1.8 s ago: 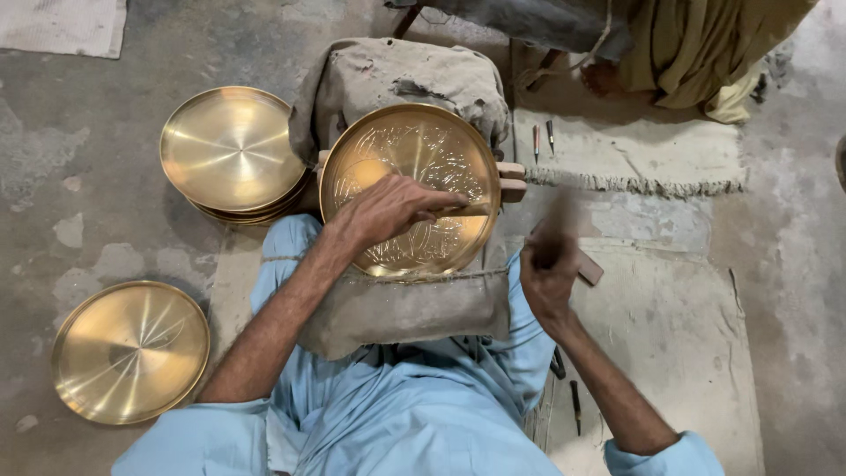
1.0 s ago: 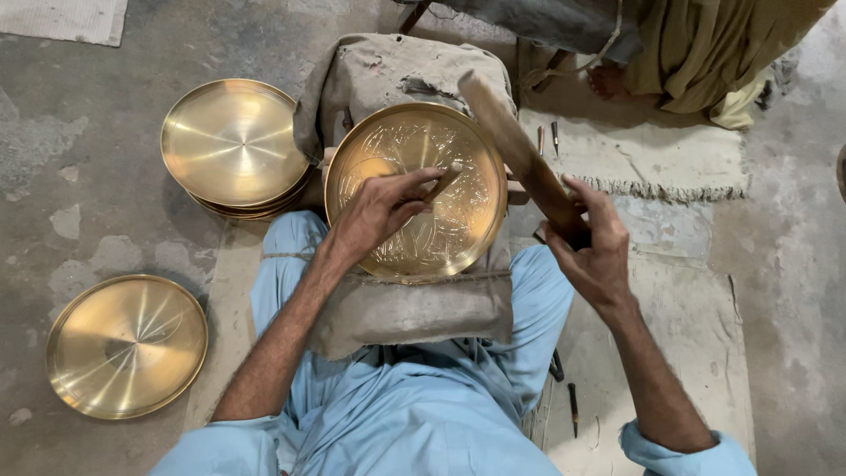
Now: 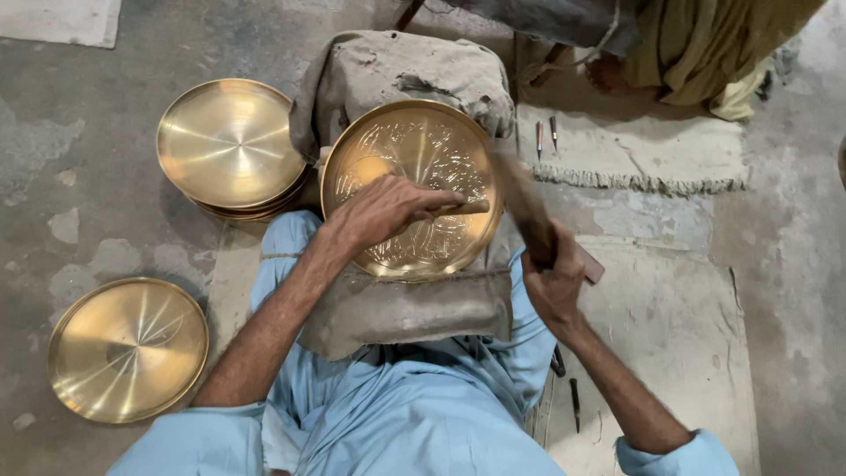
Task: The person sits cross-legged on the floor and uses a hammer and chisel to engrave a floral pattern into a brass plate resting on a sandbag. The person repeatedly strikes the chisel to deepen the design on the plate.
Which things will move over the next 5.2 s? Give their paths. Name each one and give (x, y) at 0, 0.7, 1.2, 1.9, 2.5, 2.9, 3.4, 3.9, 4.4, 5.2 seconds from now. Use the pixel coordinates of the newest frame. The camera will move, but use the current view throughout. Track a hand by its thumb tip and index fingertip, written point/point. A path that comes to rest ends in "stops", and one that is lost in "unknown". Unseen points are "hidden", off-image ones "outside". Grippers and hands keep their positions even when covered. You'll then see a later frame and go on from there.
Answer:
long wooden striking stick: (526, 212) (507, 173) (514, 159) (526, 166) (535, 143) (508, 164) (508, 178) (527, 202) (536, 245) (543, 181)
small engraving chisel: (456, 209) (431, 189) (411, 185) (421, 180) (426, 183) (425, 181) (436, 191) (450, 202) (454, 223) (414, 181)
left hand: (433, 216)/(462, 199) (429, 208)/(439, 167) (421, 189)/(416, 159) (429, 195)/(429, 154) (430, 199)/(434, 156) (432, 197)/(433, 156) (436, 210)/(447, 164) (438, 218)/(468, 185) (446, 217)/(473, 212) (429, 182)/(419, 146)
right hand: (530, 244)/(549, 213) (558, 219)/(549, 169) (556, 190)/(530, 144) (566, 213)/(557, 155) (561, 207)/(570, 134) (558, 192)/(536, 141) (554, 218)/(549, 168) (546, 243)/(558, 204) (526, 249)/(552, 227) (551, 230)/(567, 184)

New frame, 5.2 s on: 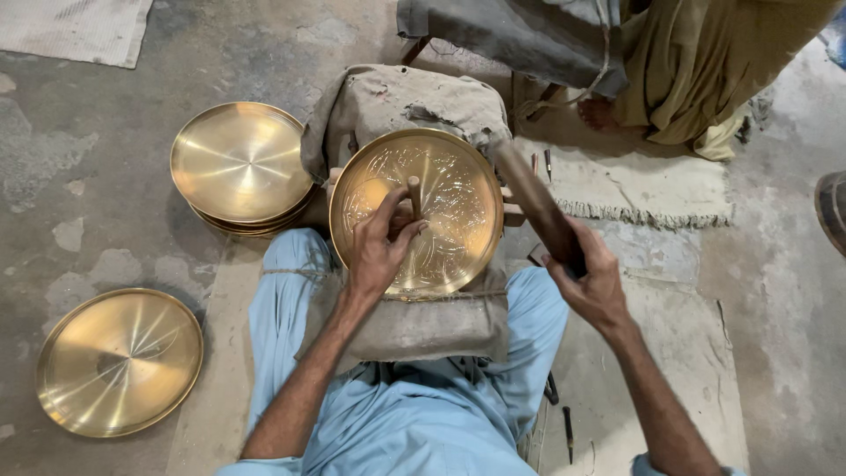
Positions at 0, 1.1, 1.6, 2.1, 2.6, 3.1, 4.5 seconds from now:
long wooden striking stick: (539, 209) (528, 175) (513, 167) (515, 170) (522, 177) (526, 173) (530, 149)
small engraving chisel: (416, 204) (409, 206) (398, 214) (408, 209) (426, 204) (433, 209) (422, 205)
left hand: (431, 205)/(423, 171) (427, 210)/(414, 184) (419, 217)/(398, 194) (422, 213)/(407, 183) (434, 216)/(426, 179) (431, 224)/(433, 185) (428, 217)/(425, 179)
right hand: (546, 256)/(562, 213) (547, 183)/(505, 152) (521, 165)/(468, 145) (535, 175)/(490, 144) (552, 196)/(528, 152) (560, 210)/(552, 154) (567, 201)/(563, 136)

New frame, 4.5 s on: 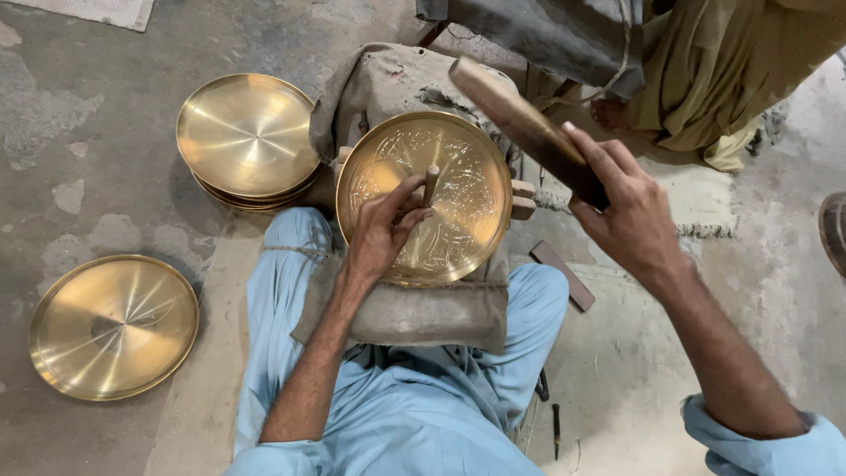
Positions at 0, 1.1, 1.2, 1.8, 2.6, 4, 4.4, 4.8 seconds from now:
long wooden striking stick: (542, 143) (538, 173) (532, 164) (480, 187) (518, 191) (523, 180) (529, 182) (487, 155)
small engraving chisel: (428, 192) (416, 199) (411, 198) (393, 234) (394, 228) (429, 198) (417, 202) (411, 199)
left hand: (433, 205)/(434, 166) (424, 205)/(413, 173) (424, 206)/(410, 174) (417, 220)/(399, 208) (416, 220)/(402, 214) (429, 212)/(434, 173) (423, 211)/(423, 180) (421, 213)/(410, 180)
right hand: (575, 199)/(577, 132) (550, 180)/(514, 144) (548, 170)/(506, 136) (502, 184)/(451, 159) (516, 192)/(466, 164) (564, 212)/(556, 159) (548, 196)/(527, 155) (539, 187)/(514, 134)

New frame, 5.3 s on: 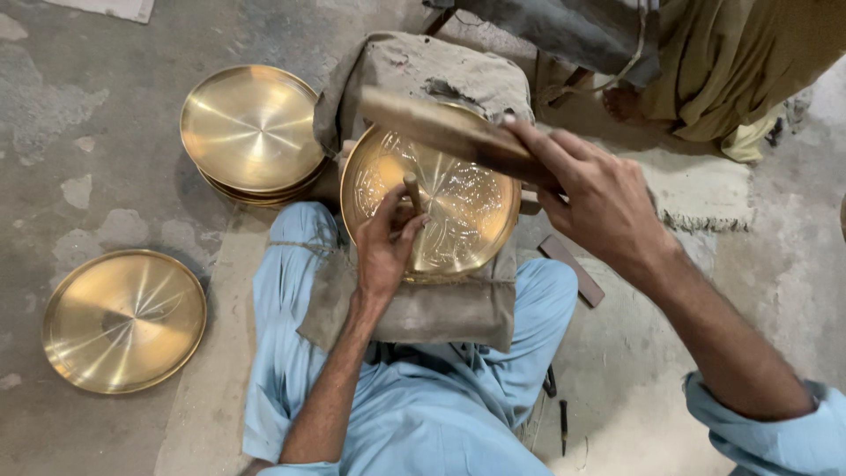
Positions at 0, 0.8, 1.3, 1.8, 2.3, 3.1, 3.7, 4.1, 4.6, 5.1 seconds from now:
long wooden striking stick: (482, 145) (524, 179) (533, 185) (542, 198) (540, 201) (536, 169) (514, 189) (560, 174) (557, 155) (533, 169)
small engraving chisel: (415, 197) (429, 198) (431, 204) (435, 207) (439, 193) (452, 200) (457, 205) (461, 208) (447, 200) (444, 206)
left hand: (427, 211)/(411, 175) (427, 217)/(424, 178) (430, 216)/(430, 176) (433, 222)/(437, 182) (442, 213)/(445, 176) (447, 217)/(460, 180) (449, 224)/(469, 185) (449, 225)/(475, 184) (440, 221)/(453, 178) (441, 221)/(455, 179)
right hand: (546, 184)/(520, 123) (547, 201)/(517, 154) (557, 202)/(523, 158) (570, 214)/(533, 168) (577, 234)/(553, 183) (558, 222)/(564, 167) (557, 237)/(554, 194) (545, 231)/(560, 199) (547, 221)/(564, 177) (544, 211)/(556, 177)

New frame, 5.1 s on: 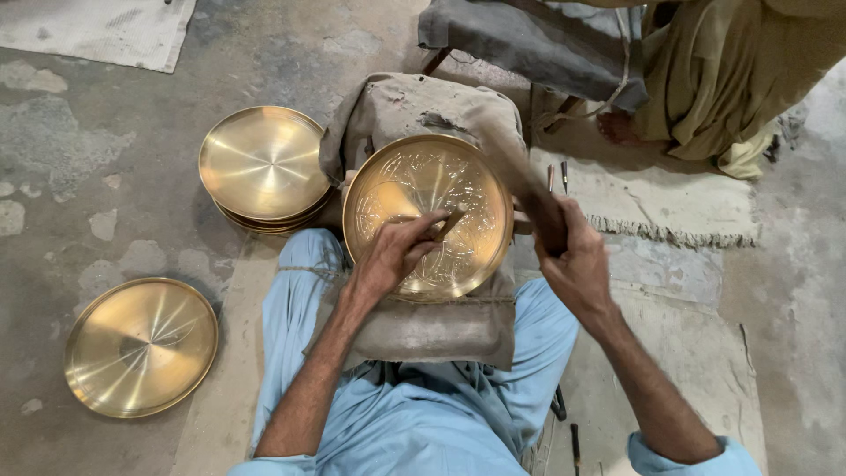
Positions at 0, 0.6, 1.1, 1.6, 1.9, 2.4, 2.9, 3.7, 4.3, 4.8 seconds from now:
long wooden striking stick: (529, 192) (545, 176) (578, 312) (560, 298) (636, 296) (561, 234) (505, 183) (480, 162) (511, 192) (522, 203)
small engraving chisel: (444, 229) (442, 226) (335, 235) (359, 213) (390, 201) (418, 201) (417, 203) (416, 201) (422, 207) (430, 214)
left hand: (442, 244)/(453, 203) (438, 246)/(445, 207) (350, 254)/(329, 223) (377, 239)/(355, 201) (403, 226)/(383, 177) (426, 223)/(421, 186) (422, 227)/(416, 187) (423, 225)/(416, 188) (423, 228)/(424, 192) (424, 237)/(432, 202)
right hand: (542, 232)/(551, 199) (534, 240)/(541, 208) (533, 311)/(551, 306) (534, 328)/(535, 324) (558, 317)/(572, 315) (532, 298)/(543, 272) (532, 235)/(539, 178) (521, 218)/(514, 151) (543, 218)/(522, 167) (551, 239)/(542, 186)

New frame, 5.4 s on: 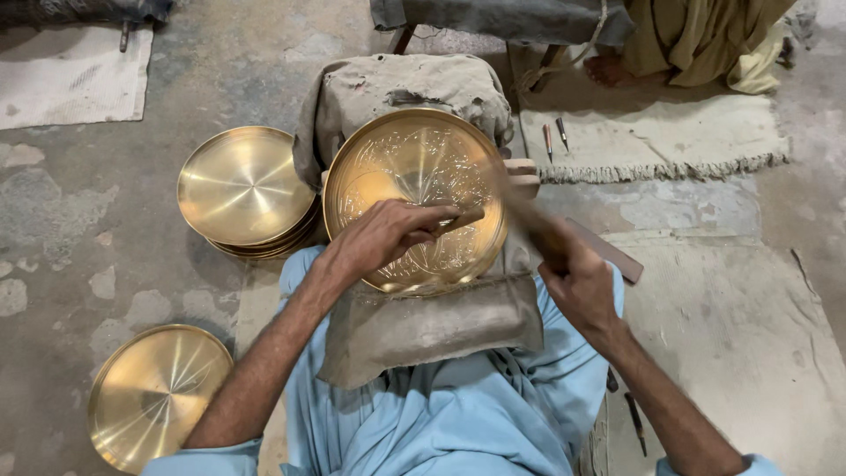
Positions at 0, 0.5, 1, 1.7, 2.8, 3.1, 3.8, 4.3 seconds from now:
long wooden striking stick: (529, 218) (523, 244) (537, 225) (529, 247) (513, 162) (482, 138) (537, 187) (524, 173)
small engraving chisel: (453, 223) (455, 237) (459, 231) (464, 234) (410, 201) (403, 200) (446, 212) (434, 209)
left hand: (431, 239)/(459, 204) (429, 237)/(457, 228) (432, 243)/(465, 212) (441, 231)/(468, 218) (412, 226)/(410, 192) (414, 225)/(399, 191) (430, 237)/(446, 196) (424, 232)/(430, 195)
right hand: (541, 263)/(554, 215) (544, 259)/(547, 237) (555, 270)/(562, 221) (541, 264)/(546, 229) (546, 181)/(517, 132) (537, 182)/(511, 114) (563, 237)/(564, 178) (566, 215)/(558, 156)

